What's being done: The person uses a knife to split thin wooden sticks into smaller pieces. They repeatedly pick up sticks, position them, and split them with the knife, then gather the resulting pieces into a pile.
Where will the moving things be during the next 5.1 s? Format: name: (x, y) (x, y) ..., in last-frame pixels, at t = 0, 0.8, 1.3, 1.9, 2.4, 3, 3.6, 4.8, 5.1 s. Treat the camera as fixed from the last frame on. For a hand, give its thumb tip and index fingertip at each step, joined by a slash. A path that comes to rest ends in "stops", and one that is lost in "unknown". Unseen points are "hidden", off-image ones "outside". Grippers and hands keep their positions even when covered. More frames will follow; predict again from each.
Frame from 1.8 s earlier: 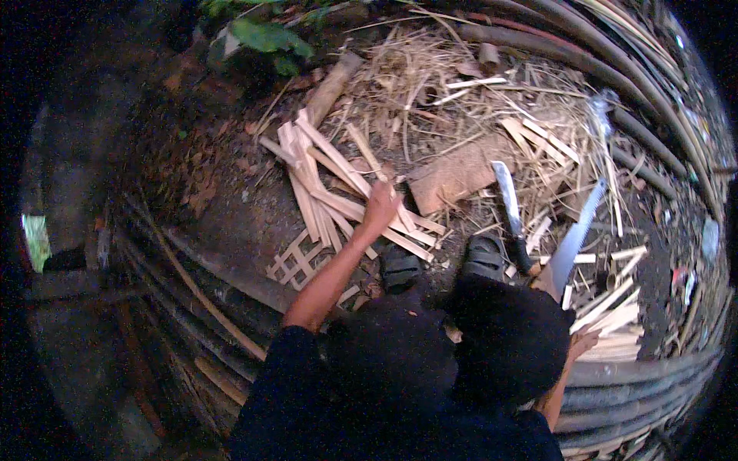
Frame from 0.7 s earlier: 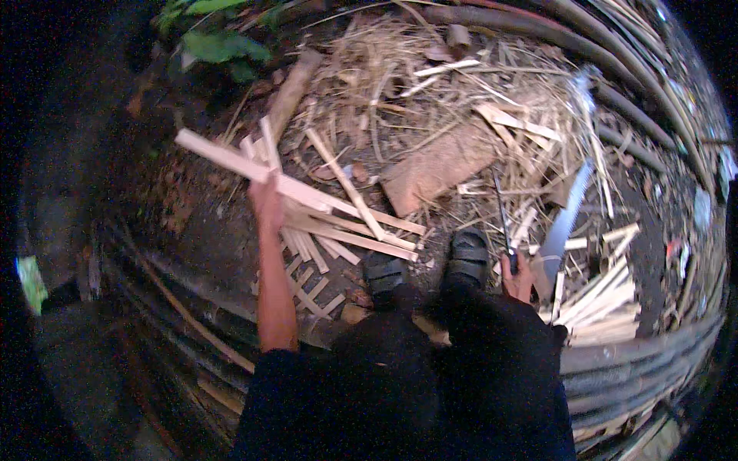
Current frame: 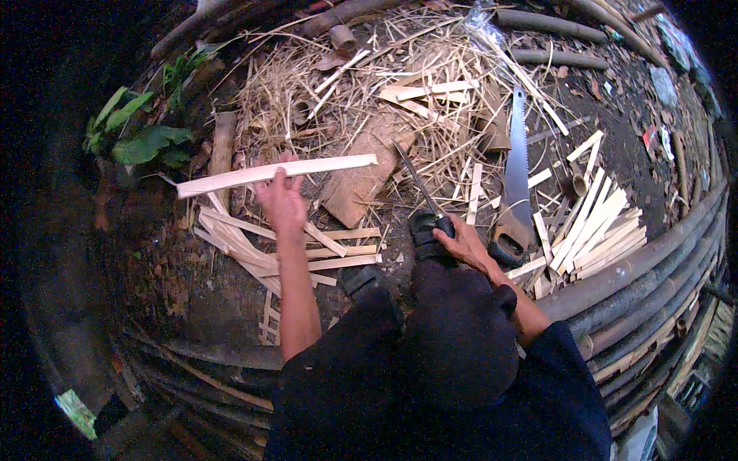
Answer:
long knife with black handle: (422, 188) (354, 191) (342, 195) (408, 168) (339, 170) (332, 173) (383, 144) (332, 160) (325, 223)
pale bamboo strip: (279, 171) (334, 182) (339, 178) (345, 169) (338, 155) (331, 151) (305, 160) (297, 239) (309, 225)
left hand: (283, 168)/(264, 159) (240, 200)/(270, 201) (241, 191)/(270, 193) (253, 178)/(274, 171) (240, 157)/(273, 159) (241, 155)/(272, 157) (314, 153)/(313, 151) (324, 252)/(323, 259) (326, 255)/(319, 258)
right hand: (440, 233)/(446, 217) (391, 222)/(400, 213) (383, 233)/(390, 224) (423, 201)/(430, 196) (382, 209)/(387, 206) (378, 209)/(385, 205) (419, 195)/(425, 175) (415, 166)/(408, 146) (410, 197)/(398, 177)

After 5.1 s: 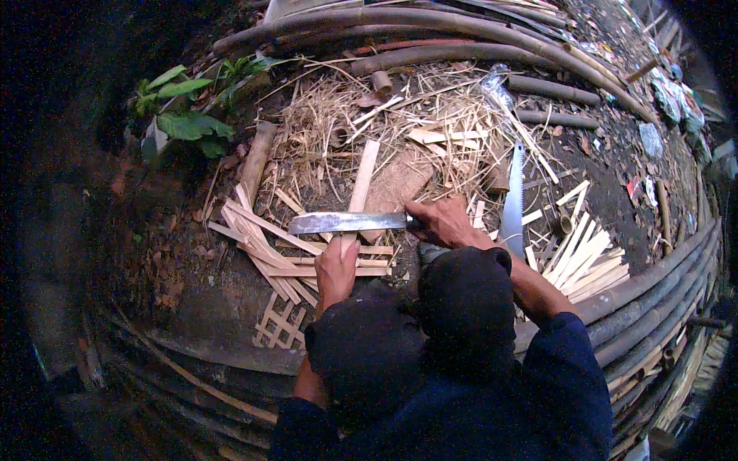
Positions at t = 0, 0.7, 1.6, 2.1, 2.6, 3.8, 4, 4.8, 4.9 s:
long knife with black handle: (357, 221) (422, 183) (422, 183) (411, 189) (432, 189) (398, 179) (382, 189) (431, 199) (426, 195)
pale bamboo strip: (357, 207) (381, 210) (581, 260) hidden hidden hidden hidden hidden hidden
pale bamboo strip: hidden hidden (276, 224) (265, 224) (315, 174) (389, 166) (391, 169) (387, 157) (385, 156)
left hand: (355, 246)/(346, 250) (377, 248)/(368, 254) (335, 225)/(329, 219) (263, 227)/(247, 230) (324, 170)/(318, 164) (307, 165)/(335, 177) (314, 167)/(338, 180) (313, 149)/(334, 145) (312, 148)/(333, 146)
right hand: (428, 215)/(421, 197) (406, 176)/(401, 185) (568, 273)/(581, 270) (452, 233)/(456, 210) (450, 239)/(459, 231) (413, 230)/(413, 229) (406, 232)/(409, 230) (439, 226)/(444, 233) (434, 225)/(437, 232)

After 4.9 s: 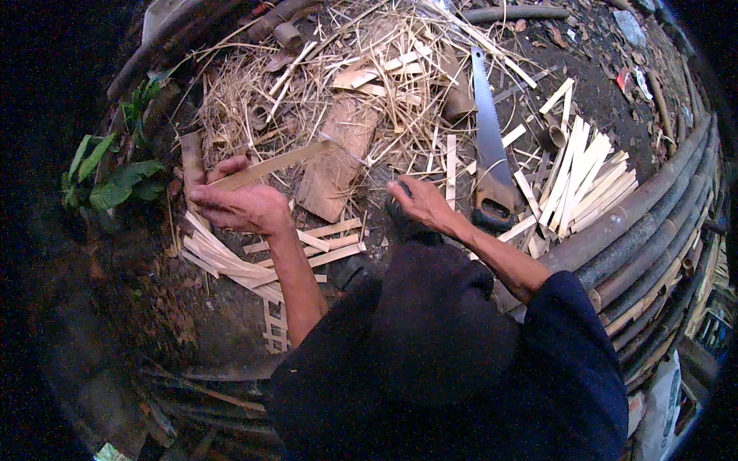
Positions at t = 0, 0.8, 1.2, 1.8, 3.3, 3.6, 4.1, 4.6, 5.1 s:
long knife with black handle: (363, 163) (363, 150) (297, 186) (306, 191) (385, 167) (384, 166) (389, 176) (410, 185) (342, 190)
pale bamboo strip: (268, 168) (257, 156) (277, 208) (293, 204) (575, 161) hidden hidden hidden hidden
pale bamboo strip: hidden hidden hidden hidden hidden (303, 258) (207, 291) (258, 200) (290, 193)
left hand: (189, 201)/(219, 172) (285, 143)/(292, 139) (286, 199)/(293, 203) (306, 240)/(304, 246) (264, 230)/(246, 230) (245, 261)/(222, 275) (153, 298)/(157, 285) (194, 223)/(205, 201) (207, 240)/(239, 224)
right hand: (390, 187)/(399, 189) (389, 172)/(397, 173) (374, 188)/(366, 168) (376, 173)/(365, 161) (565, 175)/(572, 171) (450, 170)/(453, 150) (433, 198)/(437, 183) (415, 206)/(423, 196) (377, 206)/(388, 198)

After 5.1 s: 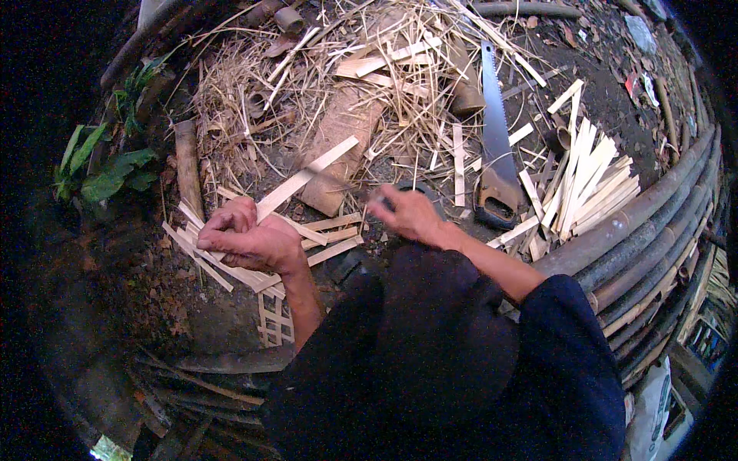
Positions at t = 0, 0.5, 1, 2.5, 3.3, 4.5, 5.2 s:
long knife with black handle: (341, 183) (384, 167) (309, 171) (387, 86) (393, 148) (404, 163) (316, 180)
pale bamboo strip: (288, 188) (285, 178) (278, 156) (296, 218) (581, 171) hidden hidden
pale bamboo strip: hidden hidden hidden hidden hidden (251, 175) (287, 172)
left hand: (199, 239)/(234, 221) (194, 232)/(226, 204) (183, 181)/(212, 168) (309, 259)/(309, 258) (254, 217)/(239, 214) (205, 176)/(219, 158) (182, 229)/(228, 190)
right hand: (378, 201)/(390, 193) (400, 190)/(412, 186) (362, 198)/(370, 190) (423, 129)/(434, 117) (576, 192)/(583, 188) (436, 213)/(438, 190) (365, 213)/(371, 206)

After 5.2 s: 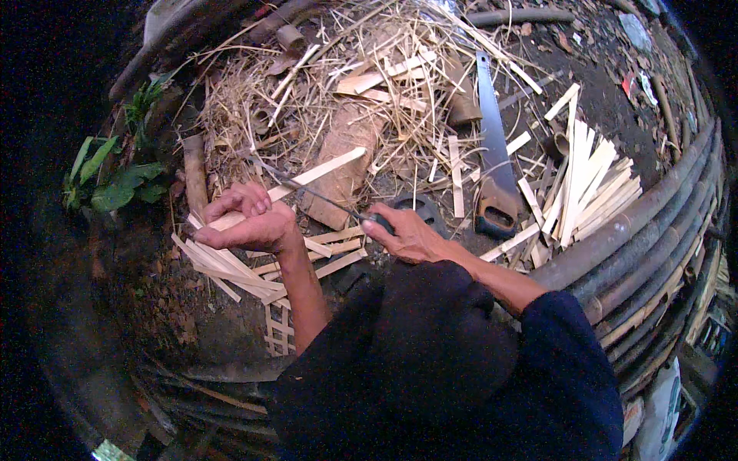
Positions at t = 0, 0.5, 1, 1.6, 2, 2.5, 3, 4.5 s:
long knife with black handle: (317, 194) (315, 193) (380, 181) (358, 153) (386, 164) (387, 143) (330, 83) (391, 147)
pale bamboo strip: (288, 187) (297, 184) (298, 179) (301, 170) (293, 172) (274, 155) (294, 201) (260, 175)
left hand: (190, 240)/(233, 204) (203, 235)/(244, 205) (202, 214)/(246, 193) (238, 174)/(272, 170) (244, 175)/(257, 149) (287, 160)/(291, 160) (308, 257)/(309, 238) (237, 184)/(273, 153)
right hand: (364, 225)/(371, 218) (366, 222)/(373, 215) (391, 207)/(403, 204) (386, 188)/(388, 192) (410, 191)/(418, 197) (414, 187)/(423, 166) (382, 110)/(394, 91) (286, 209)/(279, 183)

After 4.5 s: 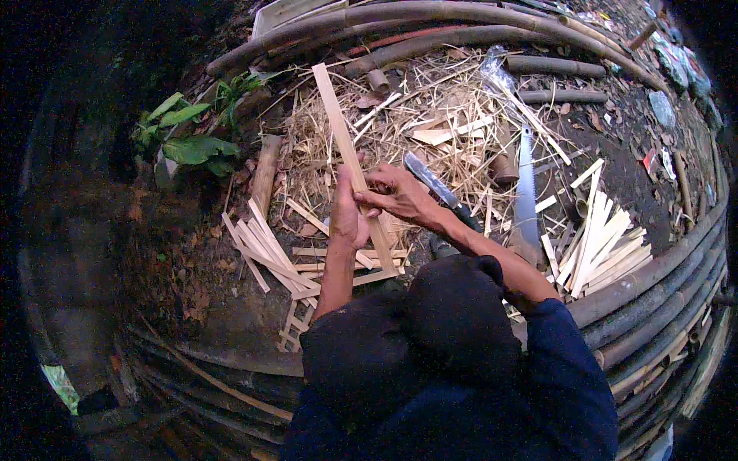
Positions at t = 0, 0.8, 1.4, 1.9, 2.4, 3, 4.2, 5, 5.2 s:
long knife with black handle: (439, 190) (439, 190) (439, 190) (445, 190) (441, 191) (452, 207) (380, 225) (432, 206) (416, 182)
pale bamboo strip: (353, 169) (299, 172) hidden hidden hidden hidden hidden hidden hidden
pale bamboo strip: hidden hidden hidden (279, 262) (233, 235) (375, 175) (379, 189) (353, 188) (355, 194)
left hand: (338, 167)/(366, 158) (295, 164)/(301, 161) (387, 221)/(381, 210) (300, 274)/(284, 274) (252, 237)/(242, 237) (327, 154)/(316, 149) (317, 183)/(338, 192) (376, 184)/(376, 182) (362, 187)/(362, 177)
right hand: (364, 201)/(363, 182) (543, 208)/(538, 213) (574, 250)/(586, 240) (489, 218)/(490, 201) (473, 222)/(478, 204) (471, 254)/(477, 239) (421, 248)/(424, 242) (452, 239)/(459, 232) (453, 226)/(457, 205)

